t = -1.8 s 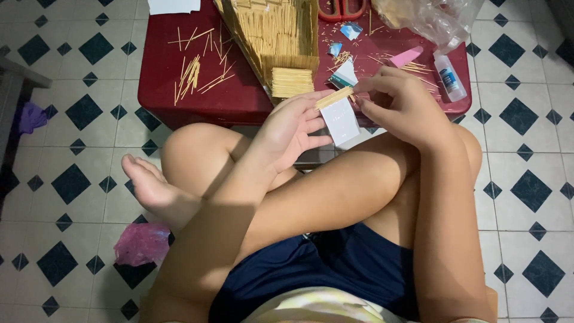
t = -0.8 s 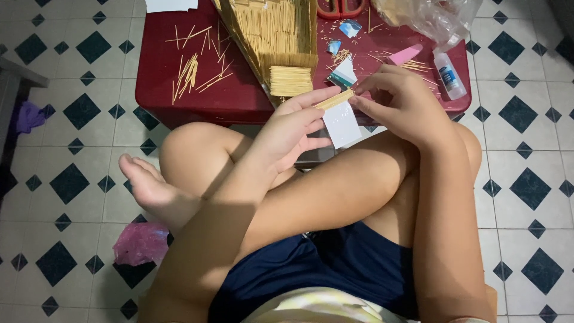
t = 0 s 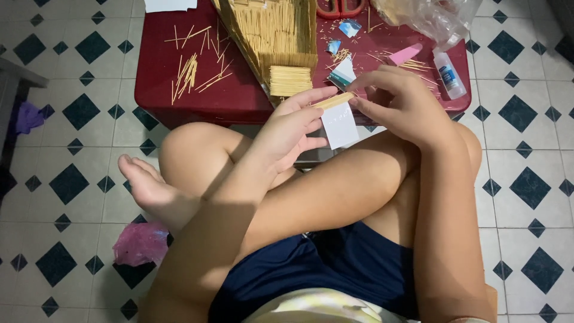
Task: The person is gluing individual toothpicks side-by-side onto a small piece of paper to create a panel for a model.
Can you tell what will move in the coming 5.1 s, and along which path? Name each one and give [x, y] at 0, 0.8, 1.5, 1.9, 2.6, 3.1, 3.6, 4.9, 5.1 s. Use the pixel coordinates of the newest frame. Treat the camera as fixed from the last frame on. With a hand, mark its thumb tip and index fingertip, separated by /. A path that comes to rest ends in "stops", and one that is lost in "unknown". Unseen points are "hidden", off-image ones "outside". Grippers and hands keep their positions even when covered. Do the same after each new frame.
wooden toothpick: hidden hidden hidden hidden [372, 93] [368, 91] [368, 90] [342, 102] [343, 102]
right hand: [355, 102]/[350, 88] [416, 90]/[420, 72] [427, 80]/[424, 68] [413, 62]/[421, 55] [386, 87]/[382, 78] [384, 85]/[384, 73] [384, 84]/[381, 74] [365, 103]/[362, 96] [361, 103]/[362, 96]

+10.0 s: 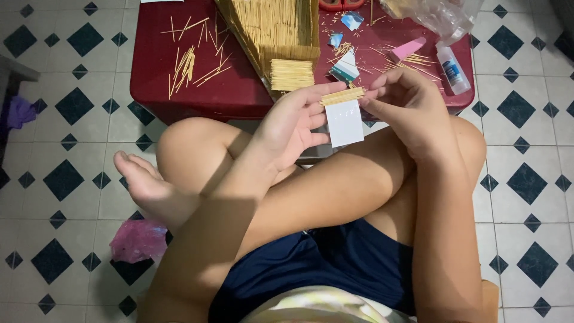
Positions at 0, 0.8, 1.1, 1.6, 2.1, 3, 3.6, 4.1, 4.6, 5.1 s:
small white paper panel with glued toothpicks: [344, 118] [341, 112] [342, 116] [340, 118] [339, 120] [339, 122] [344, 133] [344, 127] [349, 122] [347, 118]
left hand: [319, 94]/[340, 82] [315, 89]/[337, 79] [317, 90]/[335, 83] [314, 92]/[333, 86] [315, 93]/[333, 88] [317, 92]/[334, 89] [323, 96]/[342, 92] [320, 89]/[339, 89] [318, 96]/[344, 96] [320, 93]/[348, 91]
right hand: [358, 103]/[368, 85] [360, 102]/[360, 88] [360, 99]/[359, 86] [357, 102]/[355, 91] [353, 104]/[351, 93] [352, 105]/[350, 96] [352, 97]/[351, 88] [361, 96]/[363, 89] [405, 71]/[404, 58] [435, 76]/[437, 57]

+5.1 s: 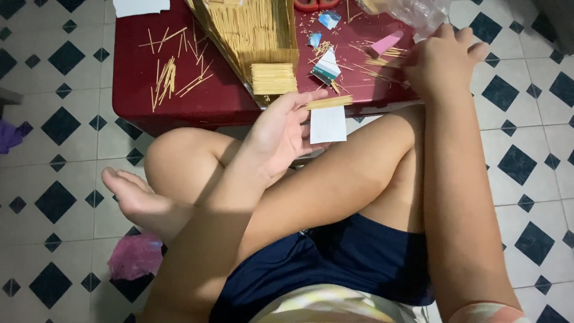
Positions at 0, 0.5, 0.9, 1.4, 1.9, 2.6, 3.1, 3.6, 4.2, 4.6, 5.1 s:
small white paper panel with glued toothpicks: [328, 119] [324, 118] [319, 114] [317, 111] stops
wooden toothpick: hidden hidden [371, 59] [371, 61] [316, 89] hidden hidden hidden hidden hidden hidden
left hand: [299, 97]/[327, 93] [293, 97]/[322, 91] [290, 92]/[311, 82] [290, 93]/[310, 79] [285, 88]/[307, 74] [301, 101]/[309, 74] [301, 103]/[310, 75] [300, 101]/[309, 73] stops
right hand: [414, 72]/[414, 52] [410, 59]/[414, 56] [371, 73]/[369, 50] [357, 73]/[372, 38] [340, 87]/[336, 73] [324, 86]/[338, 85] [343, 75]/[340, 79] [333, 88]/[336, 81] stops

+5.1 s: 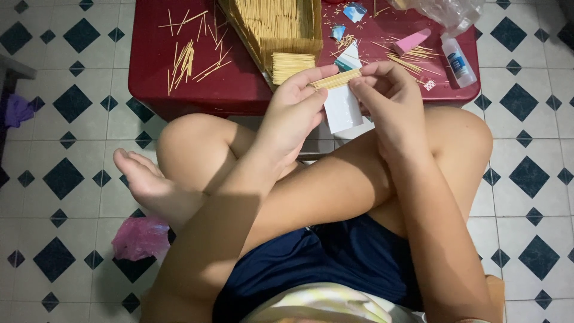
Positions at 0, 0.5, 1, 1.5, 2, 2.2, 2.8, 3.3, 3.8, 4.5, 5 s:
left hand: [326, 90]/[335, 67] [329, 89]/[335, 65] [330, 87]/[335, 70] [329, 83]/[338, 69] [319, 86]/[333, 67] [318, 86]/[332, 66] [316, 78]/[333, 71] [315, 78]/[333, 71] [316, 78]/[332, 72] [314, 76]/[331, 70] [313, 81]/[325, 72]
right hand: [354, 81]/[362, 71] [358, 82]/[363, 70] [358, 82]/[363, 71] [361, 82]/[367, 72] [385, 66]/[374, 69] [381, 74]/[372, 71] [457, 39]/[464, 34] [432, 64]/[426, 56] [418, 56]/[418, 54] [430, 60]/[431, 52] [419, 64]/[420, 56]

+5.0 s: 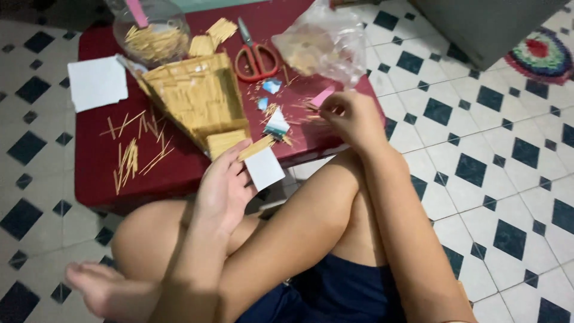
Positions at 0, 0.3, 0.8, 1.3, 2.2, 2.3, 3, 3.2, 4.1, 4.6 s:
wooden toothpick: hidden [308, 103] [273, 132] [268, 137] [258, 148] [258, 149] [257, 151] hidden hidden hidden
right hand: [324, 117]/[323, 111] [322, 111]/[318, 104] [293, 138]/[286, 132] [289, 141]/[278, 141] [282, 135]/[276, 139] [282, 135]/[276, 140] [278, 136]/[273, 143] [278, 138]/[272, 144] [296, 133]/[290, 138] [335, 114]/[333, 104]

